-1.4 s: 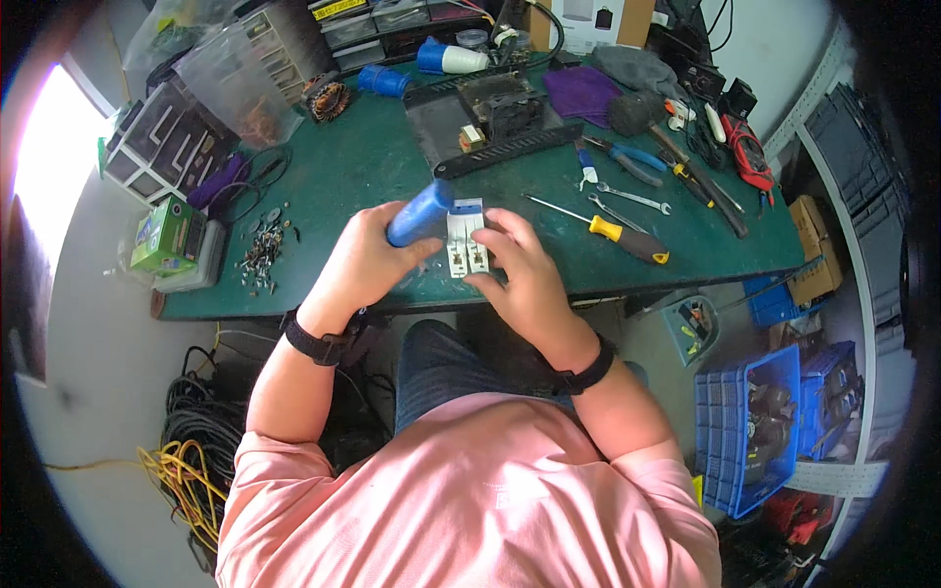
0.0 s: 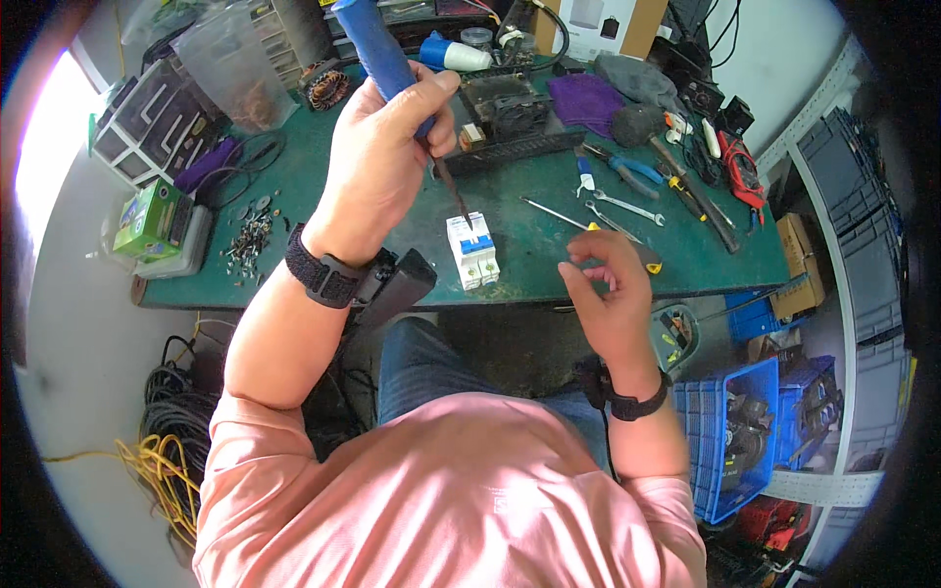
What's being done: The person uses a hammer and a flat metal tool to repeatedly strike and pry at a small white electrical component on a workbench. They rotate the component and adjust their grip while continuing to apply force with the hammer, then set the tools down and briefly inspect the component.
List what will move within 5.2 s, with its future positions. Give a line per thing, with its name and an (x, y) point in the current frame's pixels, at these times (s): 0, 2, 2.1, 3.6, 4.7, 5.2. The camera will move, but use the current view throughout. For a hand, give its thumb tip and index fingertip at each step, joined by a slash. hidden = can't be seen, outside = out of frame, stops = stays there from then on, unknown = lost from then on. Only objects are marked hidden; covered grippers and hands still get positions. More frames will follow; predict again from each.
blue-handled flat chisel: (404, 96) (453, 100) (454, 103) (478, 88) (475, 91) (490, 92)
black rubber mallet: (669, 159) (669, 159) (669, 159) outside outside hidden
left hand: (443, 79)/(441, 79) (518, 105)/(498, 116) (515, 105)/(491, 119) (531, 106)/(500, 119) (526, 112)/(504, 112) (530, 116)/(508, 114)
right hand: (564, 269)/(574, 248) (649, 225)/(654, 201) (660, 213)/(666, 190) (750, 10)/(735, 18) unknown

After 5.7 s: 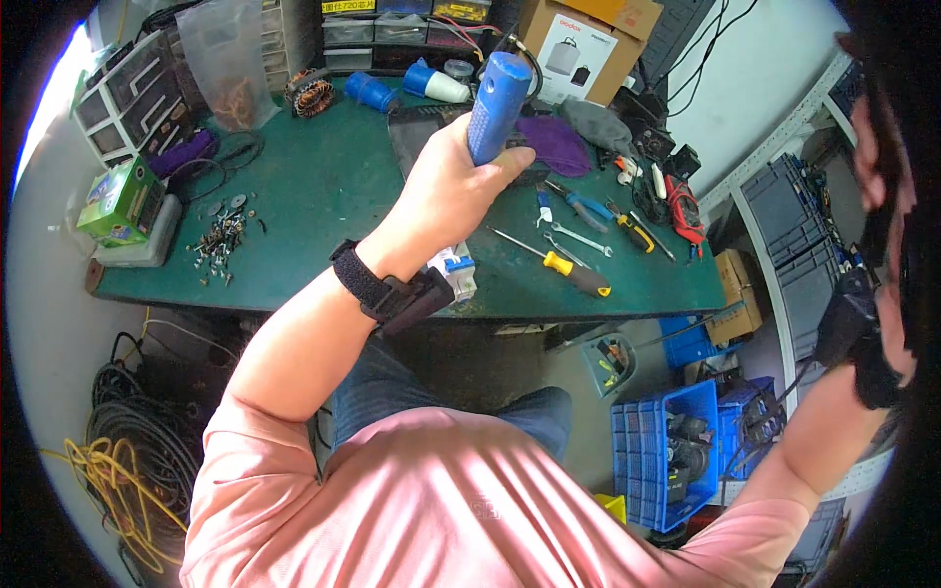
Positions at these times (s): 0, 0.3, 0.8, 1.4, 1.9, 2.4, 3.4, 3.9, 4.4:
blue-handled flat chisel: (491, 129) (491, 127) (459, 130) (275, 205) (443, 190) (543, 237) (637, 223) (530, 177) (506, 165)
black rubber mallet: (873, 118) (818, 71) (714, 65) (601, 175) (600, 196) stops
white circuit breaker with blue switch: (456, 272) (456, 272) (456, 272) (456, 272) (456, 272) (456, 272) (451, 264) (432, 257) (430, 255)
left hand: (529, 160)/(507, 155) (526, 157)/(504, 150) (503, 147)/(481, 151) (320, 196)/(310, 207) (487, 189)/(476, 205) (480, 279)/(466, 185) (460, 270)/(426, 242) (442, 269)/(401, 260) (447, 274)/(399, 264)
right hand: (836, 84)/(813, 81) (811, 75)/(784, 61) (752, 144)/(746, 135) (622, 200)/(631, 187) (536, 294)/(550, 211) (542, 314)/(532, 298) (553, 216)/(536, 212) (453, 207)/(444, 204) (438, 210)/(434, 209)

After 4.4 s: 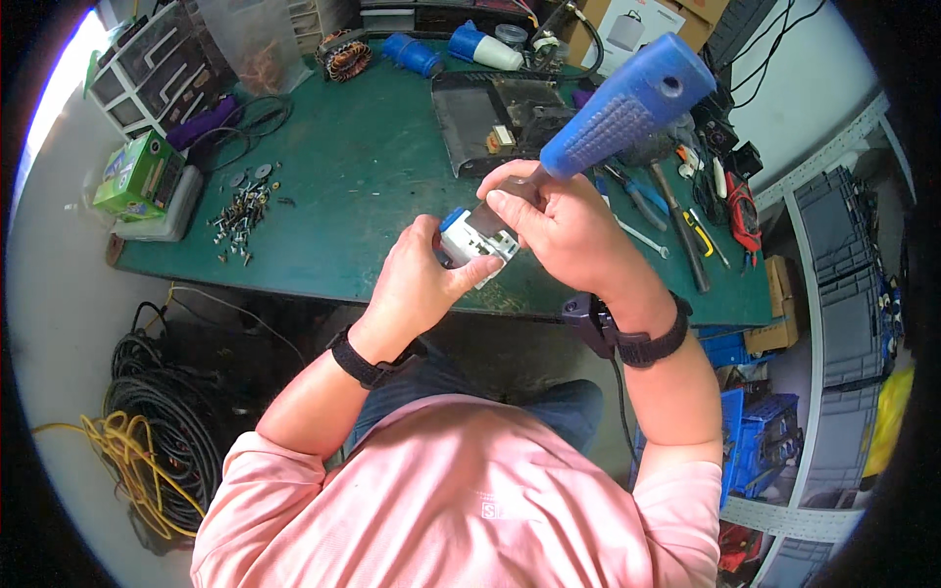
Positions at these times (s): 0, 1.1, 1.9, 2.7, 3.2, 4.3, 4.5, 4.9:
blue-handled flat chisel: (576, 151) (498, 34) (467, 56) (394, 76) (444, 154) (511, 285) (521, 295) (603, 279)
black rubber mallet: (666, 191) (666, 191) (659, 185) (773, 36) (696, 173) (673, 199) stops
left hand: (494, 268)/(441, 249) (570, 49)/(542, 49) (553, 71)/(512, 69) (465, 51)/(445, 71) (466, 179)/(435, 172) (573, 363)/(574, 347) (570, 370)/(574, 351) (485, 283)/(479, 207)
right hand: (491, 198)/(486, 196) (452, 178)/(463, 169) (675, 213)/(678, 209) (814, 133)/(792, 122) (706, 205)/(715, 197) (567, 370)/(599, 287) (562, 363)/(588, 297) (588, 351)/(589, 324)

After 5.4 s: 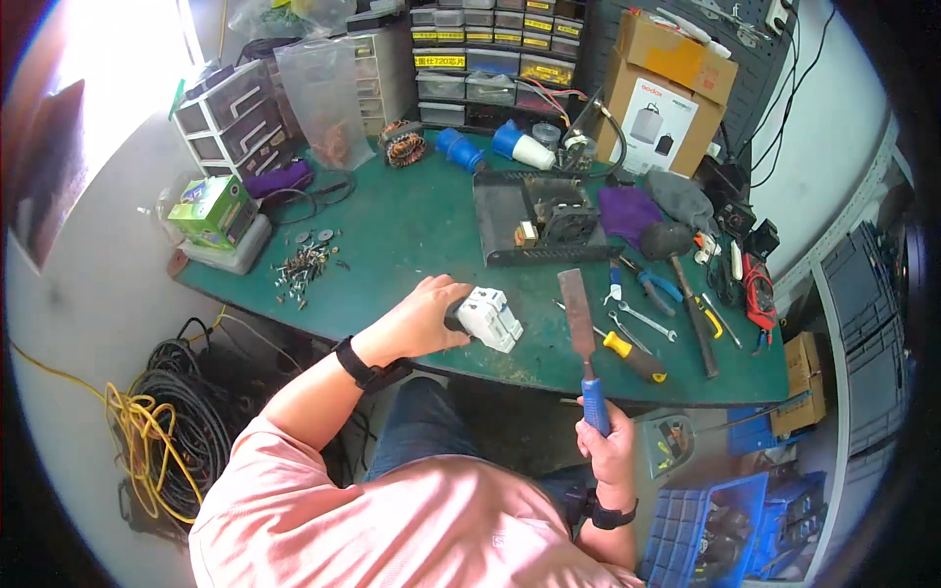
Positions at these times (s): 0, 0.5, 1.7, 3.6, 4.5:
blue-handled flat chisel: (587, 360) (585, 366) (560, 331) (553, 327) (553, 329)
white circuit breaker with blue switch: (488, 318) (479, 325) (460, 337) (440, 338) (511, 376)
left hand: (463, 343)/(471, 288) (457, 336)/(465, 307) (440, 354)/(442, 318) (428, 348)/(421, 312) (491, 394)/(498, 324)
right hand: (577, 424)/(581, 403) (576, 427)/(581, 407) (579, 381)/(596, 350) (581, 372)/(603, 351) (517, 398)/(538, 357)

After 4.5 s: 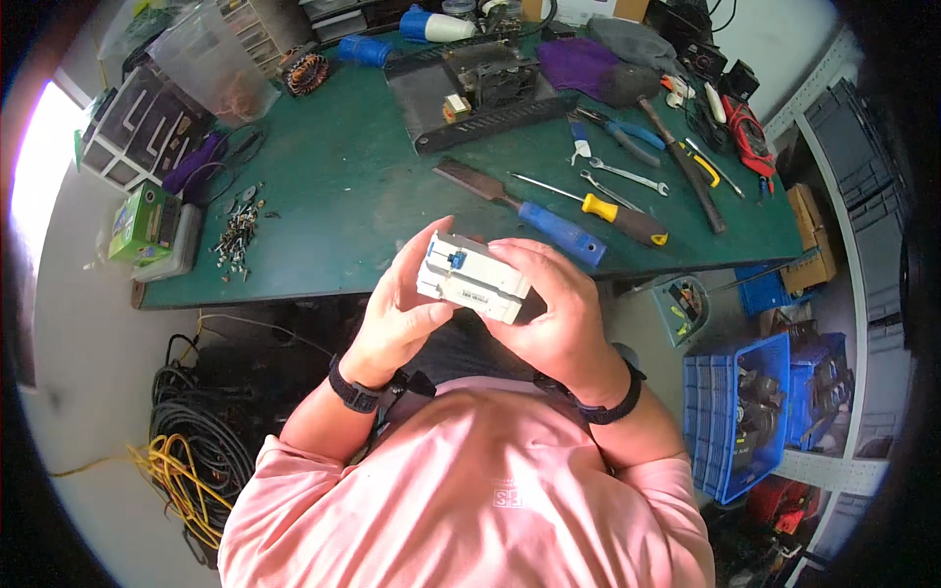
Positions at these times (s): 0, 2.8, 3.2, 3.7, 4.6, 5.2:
blue-handled flat chisel: (519, 207) (519, 207) (519, 207) (526, 205) (575, 190) (614, 160)
yellow and black screwdriver: (600, 209) (600, 209) (600, 209) (600, 209) (600, 186) (617, 175)
left hand: (451, 309)/(446, 218) (350, 236)/(335, 230) (361, 234)/(341, 227) (372, 237)/(346, 219) stops
right hand: (491, 302)/(499, 246) (689, 317)/(695, 309) (619, 269)/(625, 256) (563, 244)/(573, 214) (597, 217)/(612, 200) (630, 183)/(644, 165)

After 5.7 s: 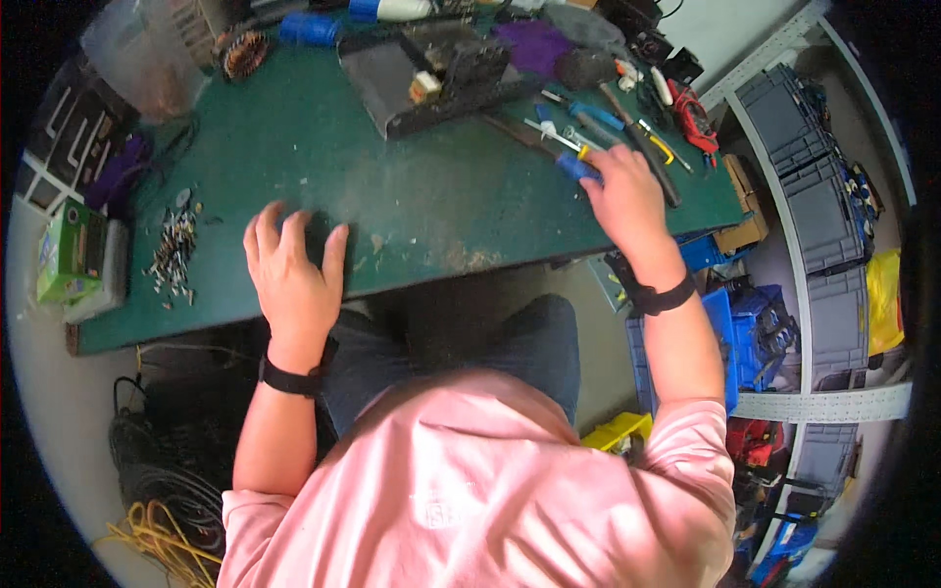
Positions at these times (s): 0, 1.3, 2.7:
right hand: (584, 182)/(589, 162) (510, 201)/(510, 203) (507, 211)/(508, 210)

